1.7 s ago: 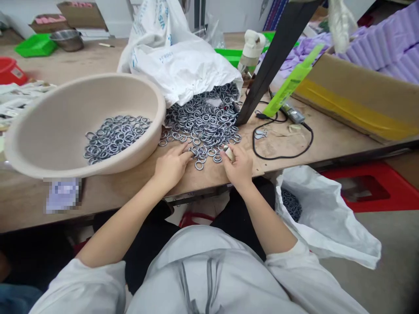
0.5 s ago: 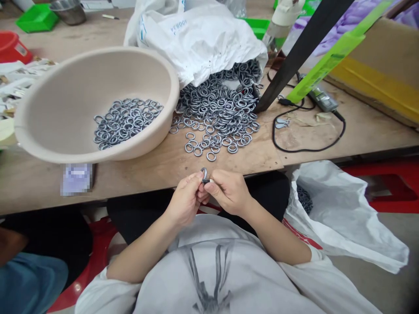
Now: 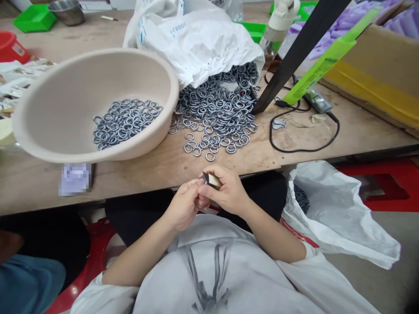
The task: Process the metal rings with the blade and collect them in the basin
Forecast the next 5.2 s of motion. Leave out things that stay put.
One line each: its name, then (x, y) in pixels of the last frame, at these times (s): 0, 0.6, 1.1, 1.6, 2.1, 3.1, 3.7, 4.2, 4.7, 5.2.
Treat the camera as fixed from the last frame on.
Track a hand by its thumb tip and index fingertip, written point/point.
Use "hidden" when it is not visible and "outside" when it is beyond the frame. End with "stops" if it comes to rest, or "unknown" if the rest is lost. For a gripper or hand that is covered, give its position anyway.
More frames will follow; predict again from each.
small blade with white taped handle: (212, 181) (219, 171) (213, 182) (206, 186) (220, 151) (202, 185) (208, 156) (205, 167) (209, 173) (202, 156)
silver metal ring: (209, 157) (201, 172) (205, 179) (203, 180) (201, 192) hidden hidden hidden hidden hidden
silver metal ring: hidden hidden hidden hidden hidden (200, 176) (202, 199) hidden hidden hidden
silver metal ring: hidden hidden hidden hidden hidden hidden hidden (196, 177) (196, 181) (203, 211)
bunch of silver metal rings: hidden hidden hidden hidden hidden hidden hidden hidden (191, 199) (191, 227)
left hand: (207, 179)/(200, 198) (199, 172)/(202, 175) (207, 177)/(206, 185) (206, 177)/(199, 193) (205, 187)/(208, 187) (203, 171)/(198, 187) (200, 190)/(196, 208) (190, 172)/(194, 179) (198, 174)/(196, 197) (201, 197)/(197, 223)
right hand: (202, 181)/(205, 179) (204, 170)/(205, 175) (201, 184)/(197, 176) (203, 191)/(213, 197) (217, 154)/(220, 152) (204, 185)/(211, 195) (202, 160)/(206, 162) (195, 166)/(201, 178) (205, 177)/(205, 185) (194, 162)/(200, 168)

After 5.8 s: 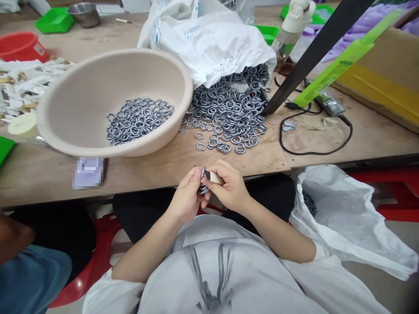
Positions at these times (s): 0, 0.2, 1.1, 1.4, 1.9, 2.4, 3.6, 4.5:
small blade with white taped handle: (213, 177) (223, 178) (210, 142) (205, 143) (222, 173) (216, 183) (214, 153) (215, 177)
silver metal ring: (203, 174) (212, 176) (199, 188) hidden hidden hidden hidden hidden
silver metal ring: (201, 147) (201, 147) (201, 147) (205, 157) (212, 176) (205, 175) hidden hidden
bunch of silver metal rings: (203, 189) (209, 192) (194, 203) (180, 185) (192, 188) (205, 192) (186, 177) (206, 192)
left hand: (202, 166)/(205, 177) (217, 171)/(212, 182) (200, 176)/(197, 195) (188, 170)/(190, 169) (210, 169)/(210, 178) (211, 168)/(207, 184) (188, 163)/(194, 169) (213, 165)/(211, 187)
right hand: (204, 177)/(205, 176) (209, 183)/(209, 171) (201, 147)/(210, 153) (200, 147)/(202, 150) (214, 172)/(212, 167) (210, 186)/(217, 189) (202, 157)/(206, 164) (214, 182)/(220, 189)

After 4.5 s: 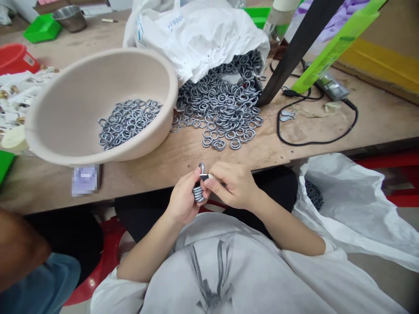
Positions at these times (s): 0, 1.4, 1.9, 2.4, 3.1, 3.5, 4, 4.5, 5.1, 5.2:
small blade with white taped handle: (206, 177) (204, 172) (217, 146) (206, 142) (218, 161) (214, 169) (204, 178) (222, 142) (222, 154) (221, 156)
silver metal ring: hidden (198, 168) (205, 188) hidden hidden hidden hidden hidden hidden hidden
silver metal ring: hidden hidden hidden hidden (206, 169) (202, 175) (198, 171) hidden hidden hidden
bunch of silver metal rings: (198, 193) (194, 186) (196, 205) (181, 183) (201, 190) (201, 193) (193, 193) (114, 103) hidden hidden
left hand: (203, 165)/(203, 187) (201, 164)/(198, 178) (204, 178)/(200, 194) (183, 164)/(186, 173) (205, 168)/(207, 180) (203, 169)/(207, 172) (201, 168)/(198, 181) (117, 106)/(117, 92) (208, 156)/(214, 176) (209, 157)/(211, 177)
right hand: (204, 183)/(214, 188) (202, 175)/(212, 184) (206, 149)/(214, 154) (209, 143)/(208, 141) (204, 166)/(205, 167) (204, 170)/(198, 171) (199, 184)/(211, 191) (215, 148)/(218, 141) (211, 155)/(209, 160) (209, 159)/(207, 163)

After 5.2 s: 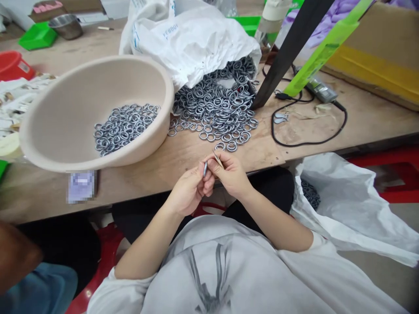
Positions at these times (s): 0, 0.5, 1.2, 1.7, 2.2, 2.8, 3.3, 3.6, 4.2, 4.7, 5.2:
small blade with white taped handle: (218, 160) (209, 176) (208, 181) (223, 147) (219, 156) (213, 156) (208, 165) (210, 163) (204, 173) (203, 177) (219, 148)
silver metal ring: (206, 168) (200, 171) (202, 174) (199, 180) (197, 193) hidden hidden hidden hidden hidden hidden
silver metal ring: hidden hidden hidden hidden (210, 158) (202, 162) (197, 161) (199, 174) (195, 169) (199, 168) (197, 173)
left hand: (206, 160)/(209, 180) (203, 163)/(200, 181) (205, 167)/(199, 185) (203, 175)/(205, 182) (200, 157)/(201, 163) (194, 159)/(195, 163) (193, 160)/(197, 165) (201, 164)/(199, 169) (196, 158)/(197, 178) (198, 159)/(198, 179) (199, 162)/(202, 182)
right hand: (206, 163)/(204, 166) (203, 179)/(211, 186) (201, 186)/(213, 194) (216, 151)/(221, 148) (206, 155)/(207, 159) (202, 159)/(200, 159) (198, 169)/(200, 158) (196, 175)/(197, 161) (200, 175)/(210, 181) (198, 180)/(211, 185) (211, 155)/(218, 164)

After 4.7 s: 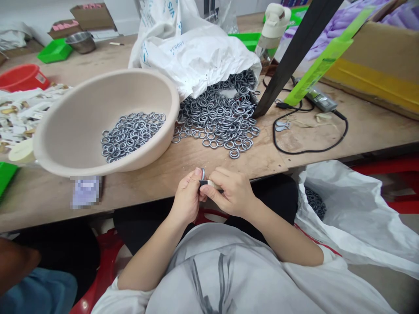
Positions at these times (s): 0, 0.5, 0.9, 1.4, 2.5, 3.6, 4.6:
small blade with white taped handle: (206, 183) (222, 155) (214, 175) (220, 176) (212, 145) (206, 182) (218, 159)
silver metal ring: hidden hidden (199, 174) (209, 178) (87, 117) hidden hidden
left hand: (202, 166)/(202, 185) (203, 169)/(205, 189) (182, 163)/(202, 161) (209, 173)/(214, 177) (70, 96)/(85, 86) (200, 166)/(199, 185) (189, 164)/(199, 172)
right hand: (201, 187)/(214, 192) (214, 162)/(221, 170) (200, 177)/(210, 185) (206, 184)/(205, 174) (208, 151)/(209, 143) (201, 186)/(213, 192) (204, 157)/(206, 166)

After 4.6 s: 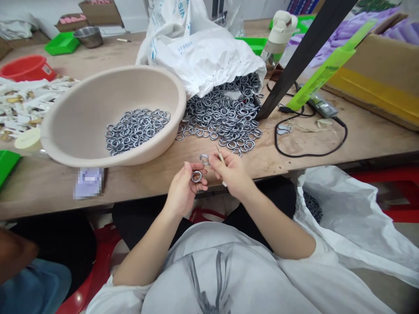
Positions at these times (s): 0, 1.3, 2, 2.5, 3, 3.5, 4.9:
small blade with white taped handle: (221, 157) (237, 155) (217, 159) (223, 161) (218, 168) (214, 182) (218, 167)
silver metal ring: (205, 160) (202, 180) hidden hidden hidden hidden hidden
silver metal ring: hidden hidden (212, 168) (214, 171) (211, 180) (215, 171) (207, 178)
left hand: (193, 160)/(202, 169) (206, 173)/(209, 177) (210, 161)/(209, 163) (214, 167)/(212, 180) (210, 168)/(212, 187) (211, 169)/(208, 187) (208, 168)/(207, 188)
right hand: (208, 154)/(208, 163) (231, 156)/(235, 155) (214, 161)/(213, 161) (214, 165)/(215, 173) (213, 172)/(211, 170) (211, 184)/(214, 192) (215, 170)/(214, 180)

